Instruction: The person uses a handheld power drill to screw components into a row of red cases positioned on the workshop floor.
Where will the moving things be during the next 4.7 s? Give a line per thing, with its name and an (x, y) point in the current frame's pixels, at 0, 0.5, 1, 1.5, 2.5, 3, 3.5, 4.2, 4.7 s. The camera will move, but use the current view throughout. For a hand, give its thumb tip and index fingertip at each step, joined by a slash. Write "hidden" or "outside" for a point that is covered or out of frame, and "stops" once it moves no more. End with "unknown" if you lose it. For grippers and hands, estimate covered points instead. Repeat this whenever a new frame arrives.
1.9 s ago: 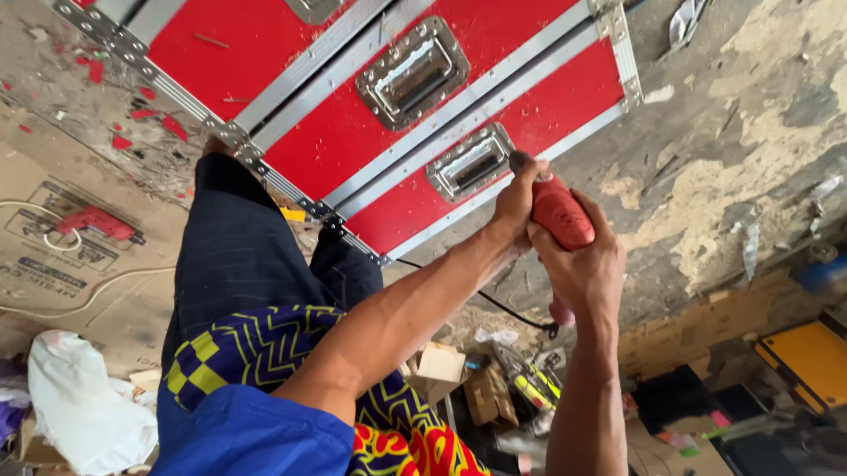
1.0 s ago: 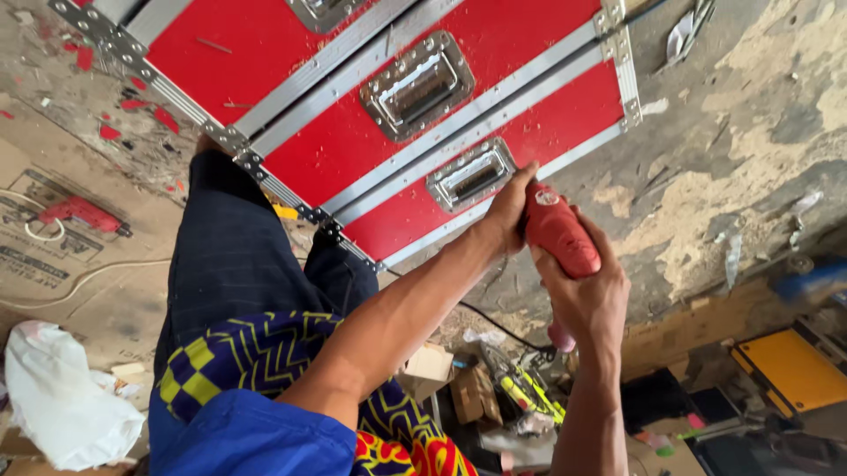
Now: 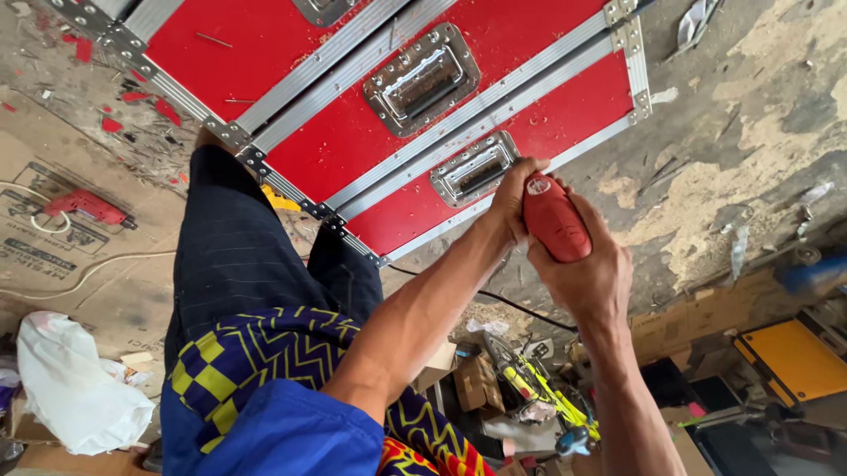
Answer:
red corded power drill: (553, 217) (542, 198) (548, 170) (489, 242) (465, 253) (463, 249) (477, 254) (458, 217) (451, 213)
left hand: (547, 159)/(552, 172) (536, 130)/(550, 144) (530, 101)/(546, 118) (473, 174)/(487, 198) (467, 201)/(467, 207) (464, 198)/(467, 204) (469, 192)/(482, 201) (470, 144)/(472, 171) (455, 146)/(465, 168)
right hand: (537, 241)/(572, 193) (529, 231)/(563, 176) (532, 195)/(553, 150) (464, 271)/(501, 226) (444, 275)/(478, 227) (446, 275)/(476, 225) (456, 284)/(488, 234) (420, 246)/(458, 189) (420, 240)/(456, 184)

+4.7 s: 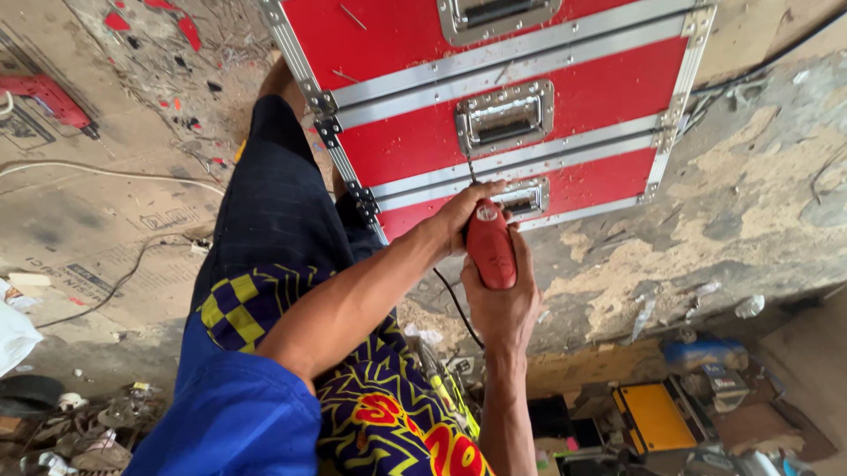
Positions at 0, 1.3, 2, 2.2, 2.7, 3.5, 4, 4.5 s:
red corded power drill: (491, 242) (573, 240) (603, 226) (604, 224) (605, 216) (620, 195) (629, 174) (626, 176)
left hand: (504, 186)/(501, 205) (576, 185)/(575, 202) (604, 176)/(602, 193) (603, 174)/(600, 189) (601, 165)/(593, 177) (617, 134)/(614, 150) (617, 117)/(618, 136) (616, 120)/(620, 140)
right hand: (472, 260)/(516, 224) (550, 263)/(593, 228) (585, 237)/(610, 214) (587, 234)/(615, 210) (587, 236)/(626, 203) (596, 215)/(633, 177) (599, 192)/(632, 158) (600, 190)/(632, 159)

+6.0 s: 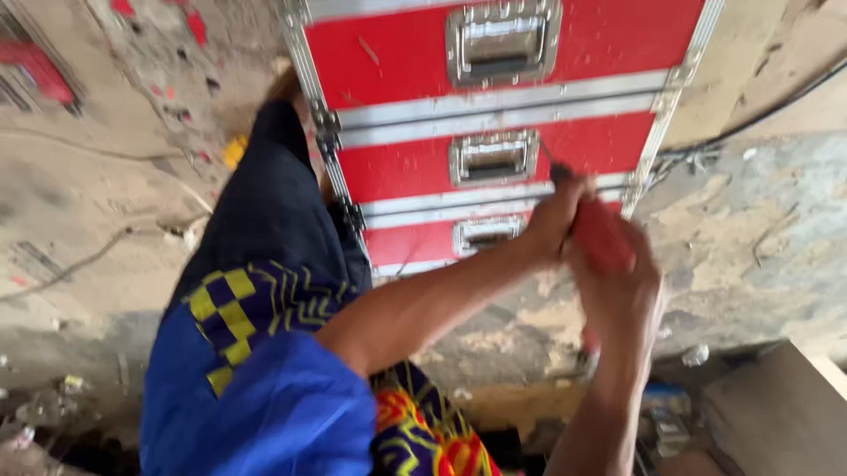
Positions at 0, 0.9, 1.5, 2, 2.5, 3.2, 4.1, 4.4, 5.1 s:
red corded power drill: (598, 233) (482, 233) (477, 231) (466, 230) (487, 227) (481, 181) (497, 192) (489, 186) (487, 174)
left hand: (593, 172)/(599, 189) (489, 187)/(487, 201) (483, 186)/(482, 199) (473, 181)/(463, 195) (484, 180)/(486, 197) (491, 134)/(493, 151) (498, 142)/(500, 162) (492, 120)/(500, 152) (497, 124)/(496, 151)
right hand: (566, 241)/(609, 211) (448, 248)/(500, 213) (447, 246)/(497, 214) (440, 243)/(493, 207) (459, 246)/(511, 216) (446, 185)/(507, 165) (469, 192)/(524, 172) (461, 197)/(521, 171) (457, 172)/(514, 144)

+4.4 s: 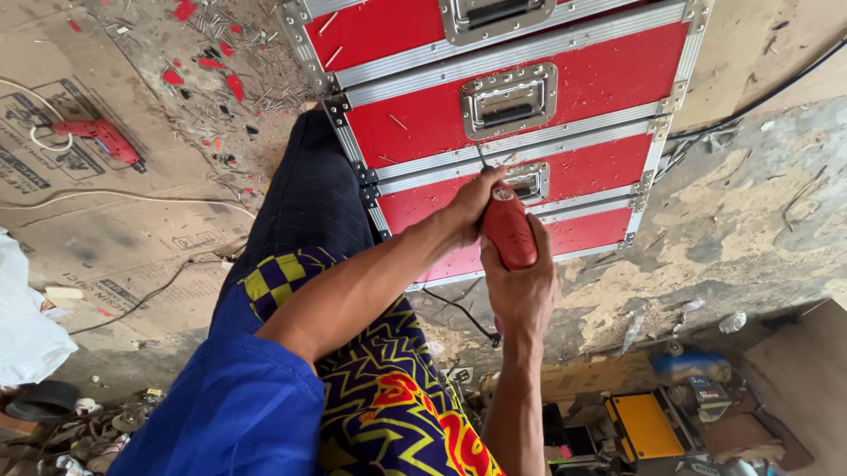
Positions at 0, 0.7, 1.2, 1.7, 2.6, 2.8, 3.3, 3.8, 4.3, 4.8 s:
red corded power drill: (507, 225) (504, 217) (490, 189) (568, 236) (589, 219) (593, 209) (595, 203) (594, 196) (619, 227) (498, 174)
left hand: (504, 164)/(514, 188) (509, 168)/(510, 188) (493, 147)/(496, 163) (515, 164)/(507, 176) (585, 158)/(593, 185) (583, 153)/(594, 178) (582, 150)/(591, 173) (577, 149)/(585, 165) (600, 164)/(613, 189) (501, 125)/(504, 145)
right hand: (485, 244)/(531, 217) (480, 227)/(523, 198) (461, 202)/(509, 174) (551, 254)/(584, 232) (577, 219)/(600, 207) (582, 212)/(601, 197) (584, 204)/(602, 191) (584, 209)/(610, 189) (601, 231)/(629, 214) (474, 186)/(527, 151)

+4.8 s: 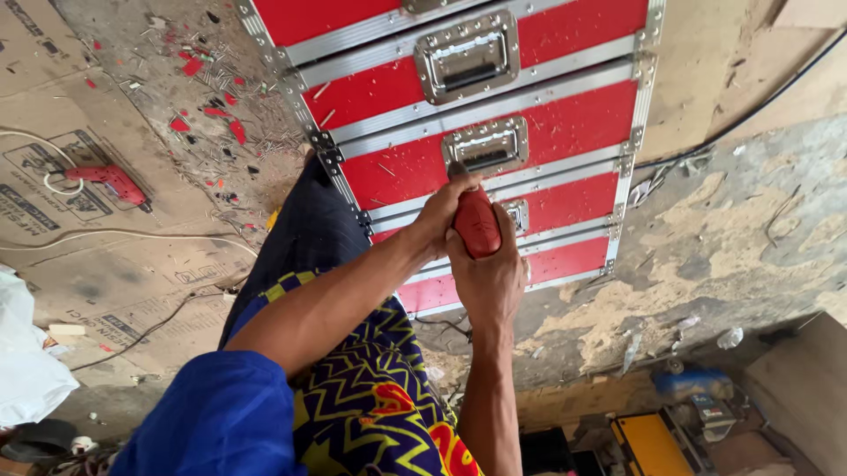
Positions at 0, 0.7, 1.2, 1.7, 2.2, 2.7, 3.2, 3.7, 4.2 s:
red corded power drill: (475, 219) (474, 216) (462, 215) (473, 208) (575, 218) (581, 198) (580, 198) (577, 187) (569, 190)
left hand: (477, 174)/(481, 191) (474, 174)/(479, 187) (466, 175)/(469, 191) (471, 163)/(481, 184) (556, 155)/(571, 181) (557, 135)/(578, 157) (557, 139)/(578, 160) (565, 146)/(572, 165) (563, 150)/(567, 163)
right hand: (451, 233)/(497, 201) (445, 229)/(487, 196) (439, 231)/(481, 194) (447, 218)/(486, 187) (566, 221)/(581, 207) (571, 193)/(584, 183) (567, 193)/(583, 181) (557, 189)/(584, 171) (548, 200)/(583, 171)

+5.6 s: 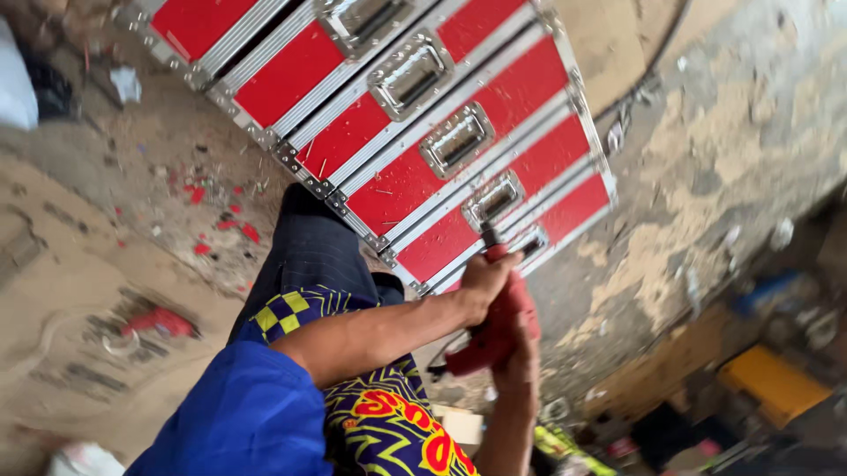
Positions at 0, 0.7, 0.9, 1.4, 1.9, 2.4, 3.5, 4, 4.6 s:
red corded power drill: (507, 311) outside outside outside outside (284, 355) (319, 192) (350, 198) (408, 192)
left hand: (520, 254)/(506, 263) outside/(223, 462) (186, 427)/(200, 415) outside (33, 325)/(66, 333) outside (175, 52)/(185, 64) (367, 160)/(361, 188) (419, 168)/(407, 189)
right hand: (524, 318)/(509, 279) outside outside outside unknown

